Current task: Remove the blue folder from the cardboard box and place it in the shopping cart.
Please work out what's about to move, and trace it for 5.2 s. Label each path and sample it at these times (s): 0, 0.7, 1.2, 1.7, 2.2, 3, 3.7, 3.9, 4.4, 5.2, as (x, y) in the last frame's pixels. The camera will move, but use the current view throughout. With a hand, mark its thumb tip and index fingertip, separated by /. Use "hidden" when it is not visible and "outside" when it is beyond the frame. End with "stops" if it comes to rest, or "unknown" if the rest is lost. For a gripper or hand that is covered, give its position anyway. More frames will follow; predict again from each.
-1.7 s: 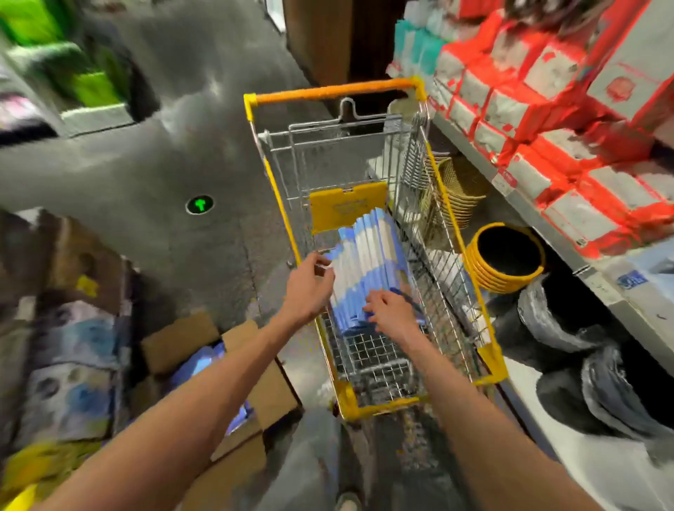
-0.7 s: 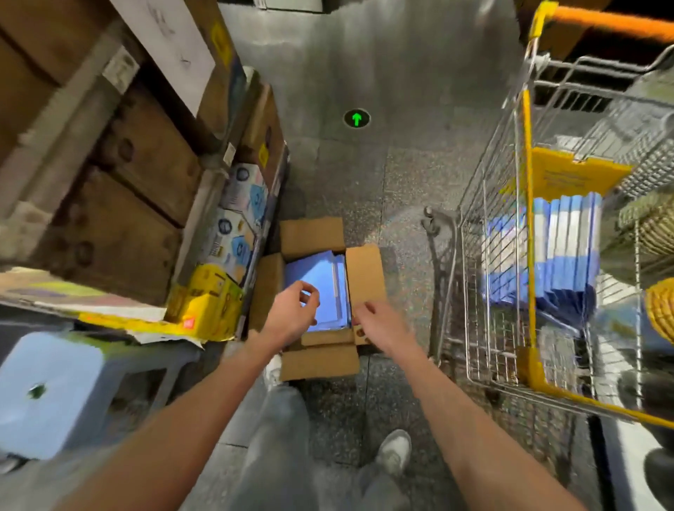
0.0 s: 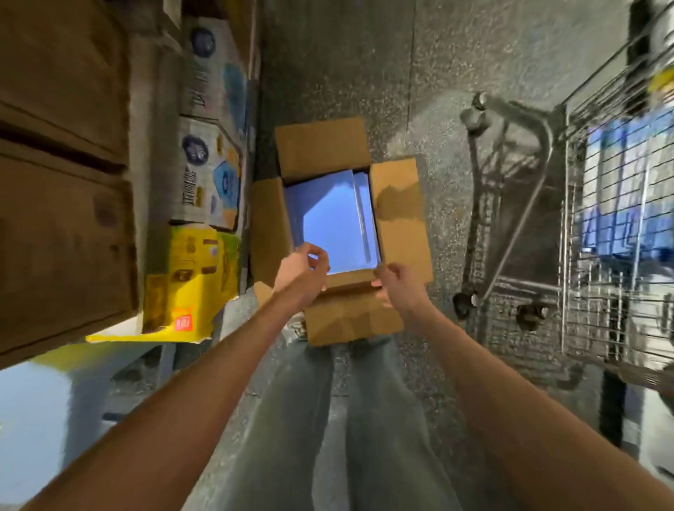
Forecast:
pair of blue folders: (329, 223) (329, 223) (326, 221) (314, 218) (309, 220) (288, 225) (294, 221) (311, 216) (452, 237) outside
left hand: (328, 253)/(328, 259) (324, 247)/(324, 249) (317, 245)/(316, 246) (324, 226)/(316, 226) (313, 231)/(306, 224) (299, 228)/(279, 231) (302, 232)/(279, 226) (320, 230)/(298, 225) (505, 271)/(478, 281) unknown
right hand: (377, 268)/(380, 289) (355, 243)/(364, 239) (351, 241)/(357, 238) (346, 241)/(328, 248) (349, 241)/(357, 239) (320, 235)/(303, 245) (337, 241)/(320, 254) (357, 243)/(341, 255) (513, 313)/(481, 322) outside

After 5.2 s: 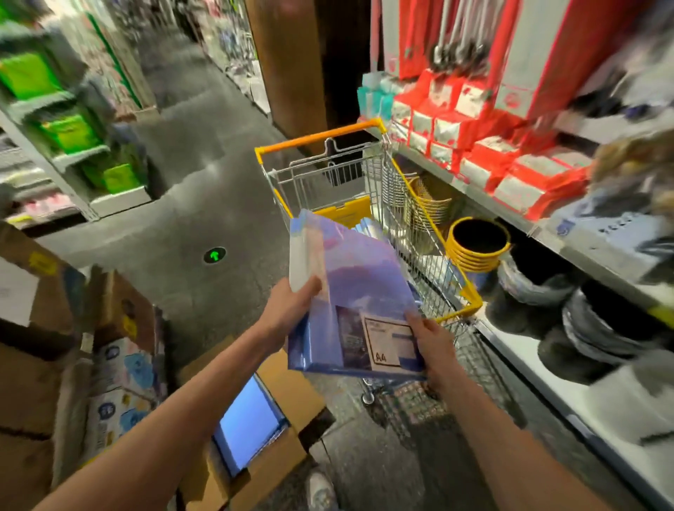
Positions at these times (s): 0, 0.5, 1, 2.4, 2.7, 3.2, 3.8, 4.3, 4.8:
pair of blue folders: (353, 297) (385, 264) (382, 234) (395, 246) stops
left hand: (320, 284)/(322, 295) (366, 247)/(358, 250) (379, 217)/(361, 223) (367, 224)/(367, 226) (332, 242)/(334, 242) (287, 314)/(287, 314) (213, 376)/(213, 378) (197, 379)/(200, 383) (217, 400)/(219, 404)
right hand: (404, 314)/(404, 335) (426, 276)/(431, 301) (428, 238)/(426, 242) (401, 236)/(398, 238) (362, 257)/(359, 262) (314, 312)/(310, 321) (248, 375)/(247, 387) (222, 390)/(221, 403) (250, 407)/(255, 413)

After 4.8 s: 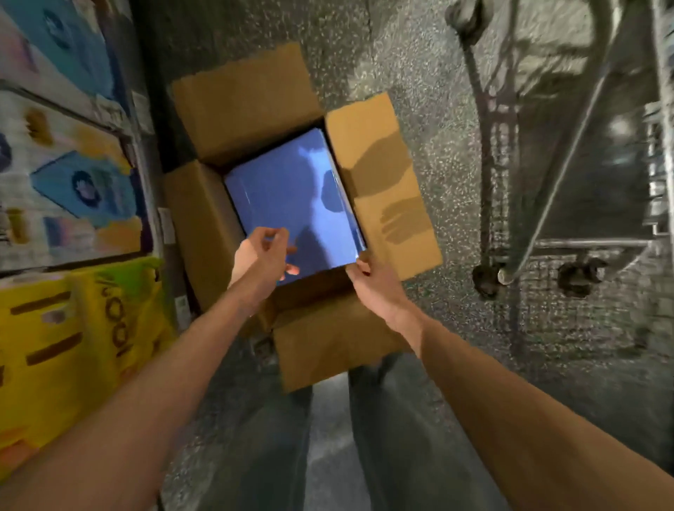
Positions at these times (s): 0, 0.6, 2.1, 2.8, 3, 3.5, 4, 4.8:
pair of blue folders: (295, 206) (295, 206) (265, 214) (227, 227) (231, 227) (294, 199) hidden hidden
left hand: (285, 227)/(284, 232) (282, 226)/(280, 232) (264, 217)/(247, 205) (225, 232)/(223, 241) (230, 232)/(219, 242) (269, 171)/(233, 207) unknown
right hand: (350, 263)/(351, 270) (325, 231)/(339, 223) (307, 226)/(287, 241) (296, 242)/(283, 258) (309, 237)/(295, 258) (458, 240)/(438, 269) unknown

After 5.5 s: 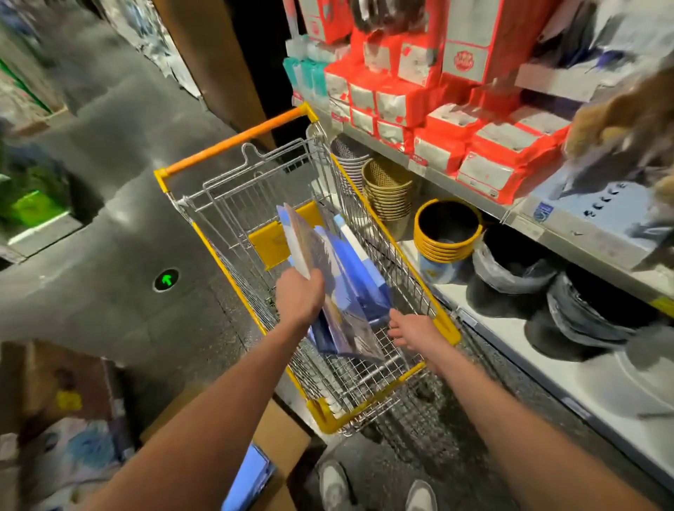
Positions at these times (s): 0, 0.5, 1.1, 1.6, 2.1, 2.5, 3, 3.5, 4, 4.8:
pair of blue folders: (326, 284) (336, 256) (340, 264) stops
pair of blue folders: (249, 478) (249, 478) (249, 478) (249, 478) (249, 478) (249, 478) (249, 478) (249, 478) (249, 478) (197, 467)
left hand: (316, 269)/(313, 282) (329, 235)/(325, 247) (333, 234)/(325, 243) (310, 240)/(314, 241) (244, 327)/(249, 324) (204, 427)/(210, 423) (146, 491)/(154, 487) (192, 491)/(196, 493) (217, 487)/(220, 487) (199, 471)/(199, 471)
right hand: (390, 311)/(388, 328) (390, 263)/(388, 276) (368, 261)/(367, 270) (340, 261)/(339, 271) (281, 335)/(279, 348) (251, 422)/(251, 430) (175, 488)/(171, 501) (222, 476)/(228, 477) (236, 465)/(251, 447) (230, 455)/(222, 475)

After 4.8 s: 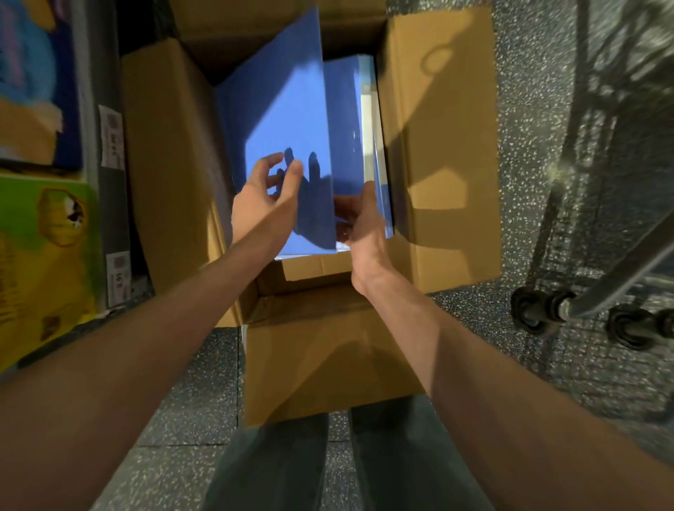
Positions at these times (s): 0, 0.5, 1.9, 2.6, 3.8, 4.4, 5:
pair of blue folders: (286, 142) (265, 144) (250, 142) (288, 169) hidden hidden hidden
left hand: (297, 159)/(283, 153) (287, 161)/(269, 149) (260, 145)/(244, 156) (266, 157)/(265, 201) unknown
right hand: (370, 186)/(327, 203) (364, 190)/(379, 186) (319, 183)/(267, 206) (399, 256)/(362, 280) unknown

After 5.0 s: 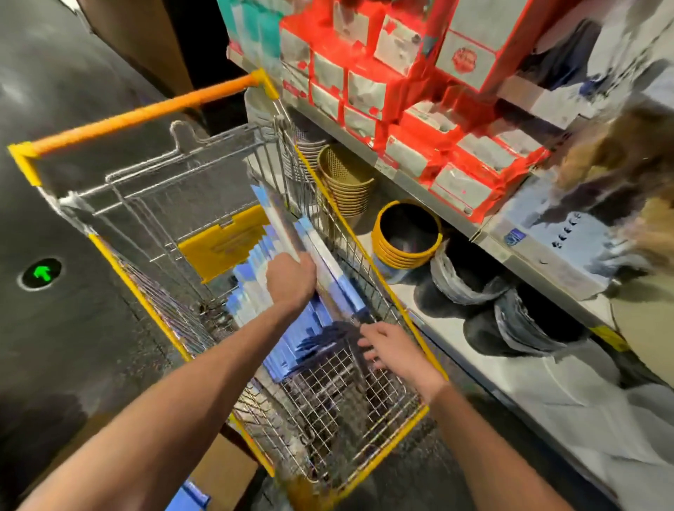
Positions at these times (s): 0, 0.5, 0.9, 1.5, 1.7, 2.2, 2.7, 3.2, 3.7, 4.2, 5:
pair of blue folders: (300, 263) (310, 263) (308, 277) (308, 277) (308, 277) hidden hidden hidden hidden hidden hidden
pair of blue folders: (187, 497) (187, 497) (187, 497) (187, 497) (187, 497) (187, 497) (187, 497) (187, 497) (187, 497) (144, 503) outside
left hand: (298, 252)/(297, 274) (315, 251)/(319, 272) (310, 268)/(296, 267) (142, 381)/(157, 379) (60, 494)/(77, 490) outside outside outside outside outside outside
right hand: (362, 327)/(357, 336) (366, 310)/(359, 320) (349, 308)/(345, 320) (225, 373)/(221, 384) (154, 454)/(157, 459) outside outside outside/(171, 507) outside/(188, 493) outside/(198, 490) outside

